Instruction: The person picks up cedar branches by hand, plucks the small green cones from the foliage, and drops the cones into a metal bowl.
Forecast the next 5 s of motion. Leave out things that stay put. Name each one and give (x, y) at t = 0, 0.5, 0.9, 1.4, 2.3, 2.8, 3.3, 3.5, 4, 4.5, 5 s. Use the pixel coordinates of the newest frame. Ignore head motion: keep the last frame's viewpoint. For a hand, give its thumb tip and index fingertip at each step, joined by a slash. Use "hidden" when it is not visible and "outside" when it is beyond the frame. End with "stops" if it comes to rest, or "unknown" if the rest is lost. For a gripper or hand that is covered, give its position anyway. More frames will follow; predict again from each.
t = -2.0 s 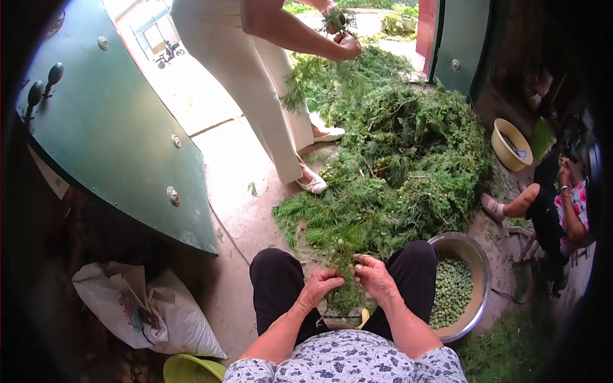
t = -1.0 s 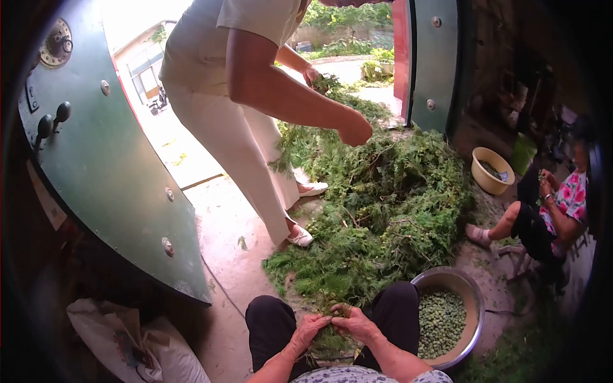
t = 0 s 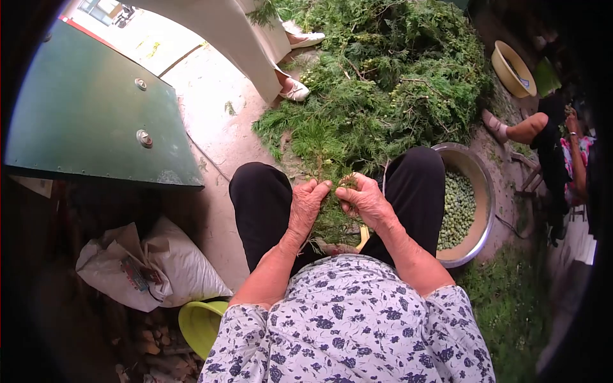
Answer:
green cedar sprig with small cones: (329, 190) (310, 182) (311, 180) (322, 180) (324, 186) (332, 178) (308, 169) (313, 171) (329, 178) stops
left hand: (328, 184)/(318, 199) (309, 174)/(306, 188) (302, 172)/(308, 180) (327, 186)/(326, 190) (324, 190)/(327, 189) (331, 191)/(327, 199) (312, 178)/(312, 188) (316, 178)/(318, 188) (327, 192)/(326, 190) (332, 193)/(328, 198) (331, 188)/(327, 200)
right hand: (338, 188)/(340, 186) (365, 178)/(363, 178) (365, 174)/(360, 173) (348, 182)/(346, 178) (340, 185)/(338, 175) (352, 181)/(354, 175) (480, 191)/(484, 185) (482, 194)/(484, 189) (333, 172)/(333, 167) (333, 180)/(332, 171) (336, 172)/(337, 171)

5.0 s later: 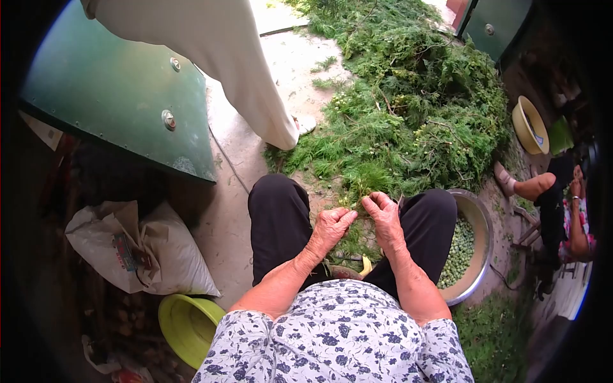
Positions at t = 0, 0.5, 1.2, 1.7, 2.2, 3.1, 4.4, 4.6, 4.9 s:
green cedar sprig with small cones: (356, 205) (354, 204) (357, 217) (359, 215) (363, 219) (362, 224) (344, 203) (348, 206) (351, 216)
left hand: (356, 214)/(349, 224) (356, 213)/(345, 204) (353, 214)/(351, 204) (356, 217)/(354, 208) (357, 218)/(359, 212) (356, 220)/(360, 217) (342, 204)/(346, 185) (340, 205)/(349, 196) (341, 203)/(353, 195)
right hand: (364, 199)/(364, 198) (359, 203)/(367, 201) (405, 180)/(405, 178) (365, 199)/(366, 198) (393, 186)/(391, 191) (376, 195)/(372, 190) (469, 252)/(472, 250) (480, 242)/(484, 238) (389, 210)/(393, 197)

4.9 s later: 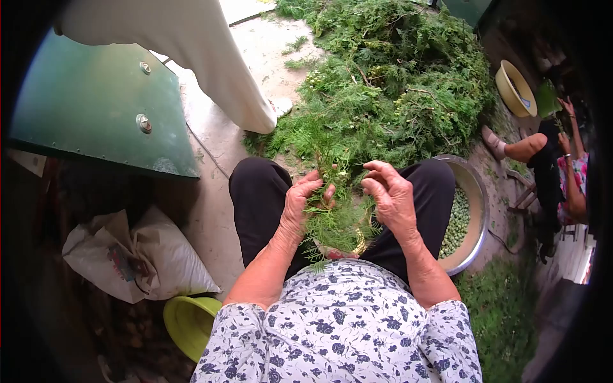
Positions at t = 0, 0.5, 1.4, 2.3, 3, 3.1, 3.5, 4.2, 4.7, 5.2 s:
green cedar sprig with small cones: (331, 191) (335, 195) (328, 202) (327, 202) (323, 198) (310, 192) (309, 178) (314, 159) (290, 171) (329, 216)
left hand: (320, 179)/(331, 169) (330, 185)/(332, 181) (320, 179)/(325, 188) (317, 180)/(318, 185) (301, 173)/(315, 176) (286, 168)/(301, 168) (276, 154)/(285, 152) (272, 131)/(282, 131) (229, 140)/(238, 138) (222, 99)/(227, 99)
right hand: (371, 180)/(373, 166) (348, 179)/(349, 172) (337, 182)/(337, 175) (358, 172)/(358, 165) (370, 164)/(365, 160) (420, 155)/(415, 147) (475, 204)/(478, 195) (330, 202)/(327, 189) (318, 197)/(325, 206) (348, 217)/(355, 213)

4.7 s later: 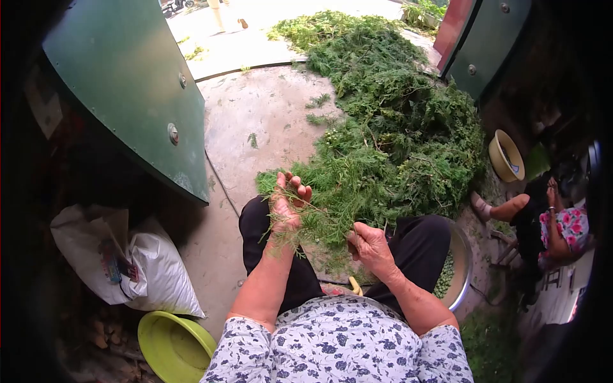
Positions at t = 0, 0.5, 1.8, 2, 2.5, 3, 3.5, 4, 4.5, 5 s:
green cedar sprig with small cones: (328, 209) (337, 257) hidden hidden hidden hidden hidden hidden hidden hidden
left hand: (277, 174)/(286, 173) (270, 136)/(274, 137) (357, 139)/(359, 142) (366, 141)/(367, 144) (363, 139)/(365, 140) (368, 137)/(369, 136) (351, 124)/(351, 125) (302, 106)/(303, 109) (271, 104)/(275, 106) (263, 116)/(268, 116)
right hand: (348, 232)/(352, 240) (354, 259)/(360, 257) (362, 130)/(353, 136) (366, 132)/(359, 136) (360, 129)/(355, 132) (364, 127)/(359, 129) (366, 125)/(365, 127) (404, 129)/(405, 131) (365, 177)/(368, 172) (324, 216)/(325, 214)

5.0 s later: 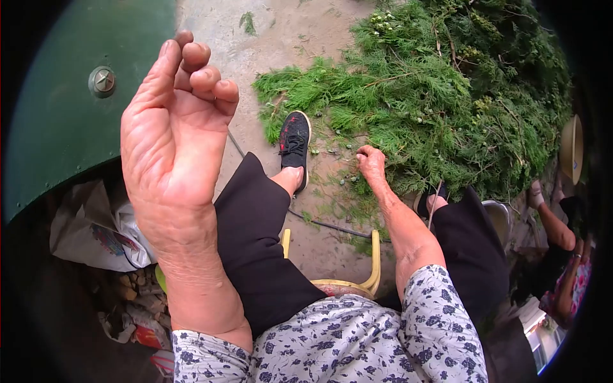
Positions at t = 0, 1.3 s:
left hand: (166, 50)/(190, 36) (143, 94)/(163, 72)
right hand: (357, 155)/(358, 151) (329, 148)/(328, 143)

